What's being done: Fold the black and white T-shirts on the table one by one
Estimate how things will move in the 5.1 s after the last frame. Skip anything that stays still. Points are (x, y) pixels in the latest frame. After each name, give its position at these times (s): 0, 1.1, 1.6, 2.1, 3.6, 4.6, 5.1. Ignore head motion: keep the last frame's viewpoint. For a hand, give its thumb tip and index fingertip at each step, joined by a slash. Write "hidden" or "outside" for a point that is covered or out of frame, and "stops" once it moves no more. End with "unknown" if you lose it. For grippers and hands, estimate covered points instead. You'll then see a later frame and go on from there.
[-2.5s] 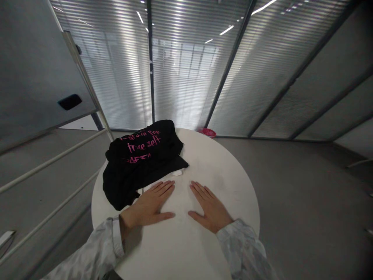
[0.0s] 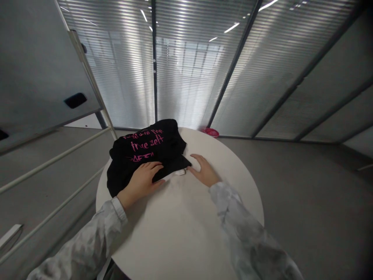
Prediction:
black T-shirt with pink lettering: (148, 156) (149, 157) (152, 161) (167, 163) (179, 179) stops
left hand: (165, 180)/(166, 169) (147, 176)/(150, 165) (151, 178)/(154, 178) (161, 191)/(171, 190) (144, 140)/(140, 136) (153, 131)/(152, 131) (155, 130)/(153, 129)
right hand: (188, 166)/(188, 155) (199, 177)/(192, 171) (179, 145)/(181, 142) (208, 132)/(208, 134) (226, 149)/(226, 150) (212, 143)/(212, 143) (212, 142)/(212, 143)

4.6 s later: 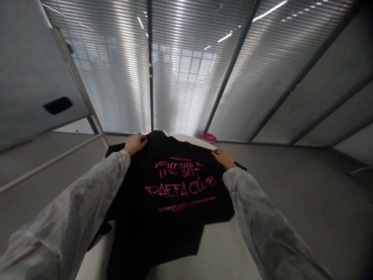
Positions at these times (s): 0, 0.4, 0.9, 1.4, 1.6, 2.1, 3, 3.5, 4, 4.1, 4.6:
left hand: (147, 140)/(146, 140) (150, 139)/(148, 137) (152, 133)/(149, 134) (151, 133)/(149, 137) (154, 135)/(151, 137) (152, 131)/(151, 134) (154, 131)/(153, 133) (155, 132)/(153, 133) (166, 149)/(166, 140) (165, 159)/(167, 148) (169, 179)/(170, 168)
right hand: (212, 152)/(212, 153) (212, 151)/(213, 152) (219, 141)/(219, 141) unknown

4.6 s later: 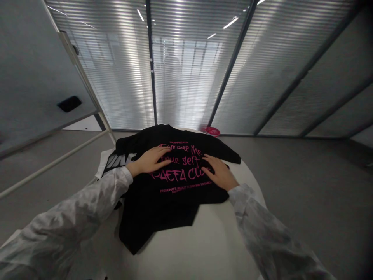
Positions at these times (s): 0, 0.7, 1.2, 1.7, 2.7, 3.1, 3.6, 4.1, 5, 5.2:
black T-shirt with pink lettering: (179, 180) (177, 182) (177, 181) (177, 183) (181, 187) (181, 192) (183, 191) stops
left hand: (169, 164)/(170, 156) (160, 202)/(165, 198) (159, 206)/(161, 194) (140, 207)/(145, 208) (130, 240)/(130, 240) (127, 228)/(122, 235) (133, 140)/(128, 136) (128, 138)/(127, 139) (147, 134)/(142, 129) (149, 132)/(144, 129)
right hand: (202, 169)/(199, 158) (217, 189)/(211, 186) (210, 194)/(208, 187) (223, 205)/(225, 205) (239, 227)/(241, 228) (249, 237)/(251, 238) (226, 150)/(230, 147) (227, 147)/(228, 148) (208, 139)/(208, 133) (203, 137)/(206, 133)

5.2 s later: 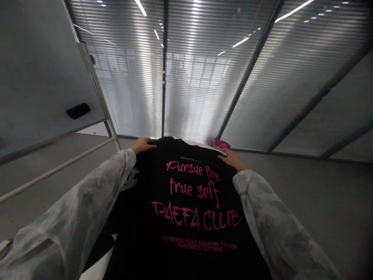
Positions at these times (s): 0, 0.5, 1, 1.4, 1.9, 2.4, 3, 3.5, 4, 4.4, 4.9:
black T-shirt with pink lettering: (194, 226) (192, 211) (192, 209) (192, 212) (195, 219) (195, 222) (195, 223) (195, 223) (195, 220) (196, 221) (197, 224)
left hand: (156, 146)/(152, 142) (156, 131)/(152, 132) (174, 166)/(173, 153) (176, 188)/(174, 172) outside/(215, 247) outside (189, 242)/(192, 244) outside/(182, 268) (153, 219)/(153, 213) (133, 266)/(148, 253) (127, 218)/(135, 208)
right hand: (219, 156)/(221, 152) (226, 142)/(227, 142) (208, 169)/(212, 159) (217, 187)/(220, 174) (226, 207)/(225, 188) (227, 221)/(224, 197) outside/(223, 266) (237, 273)/(235, 261) (251, 251)/(245, 244) outside/(259, 260) (290, 268)/(278, 258)

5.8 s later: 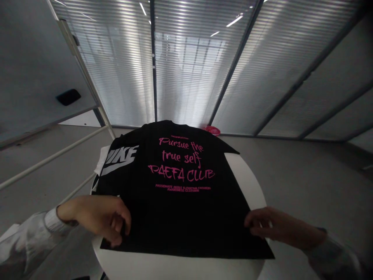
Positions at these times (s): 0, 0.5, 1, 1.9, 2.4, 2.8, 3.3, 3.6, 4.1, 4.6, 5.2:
left hand: (120, 243)/(129, 238) (149, 214)/(162, 191) (141, 237)/(160, 204) (178, 208)/(188, 188) (175, 226)/(189, 196) (174, 233)/(189, 208) (195, 192)/(195, 190) (194, 192)/(195, 190) (193, 192)/(194, 190) (193, 192)/(194, 190) (195, 186)/(194, 183)
right hand: (248, 229)/(246, 229) (213, 191)/(212, 174) (216, 201)/(216, 180) (210, 178)/(208, 166) (211, 174)/(212, 161) (216, 174)/(216, 165) (225, 146)/(225, 148) unknown

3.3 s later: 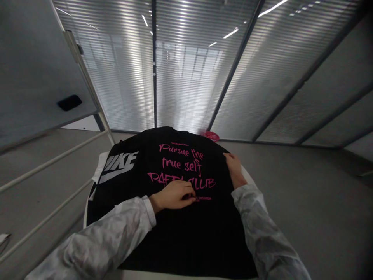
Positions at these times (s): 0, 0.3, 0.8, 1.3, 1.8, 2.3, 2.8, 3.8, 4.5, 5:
black T-shirt with pink lettering: (182, 190) (181, 190) (178, 191) (178, 191) (178, 191) (178, 191) (179, 191) (173, 191) stops
left hand: (195, 202)/(195, 200) (194, 202)/(195, 199) (193, 202)/(194, 199) (193, 202)/(194, 199) (195, 196)/(194, 192) (183, 146)/(176, 146) (178, 139)/(174, 137) (178, 144)/(171, 136) (176, 145)/(170, 141) (174, 136)/(173, 137)

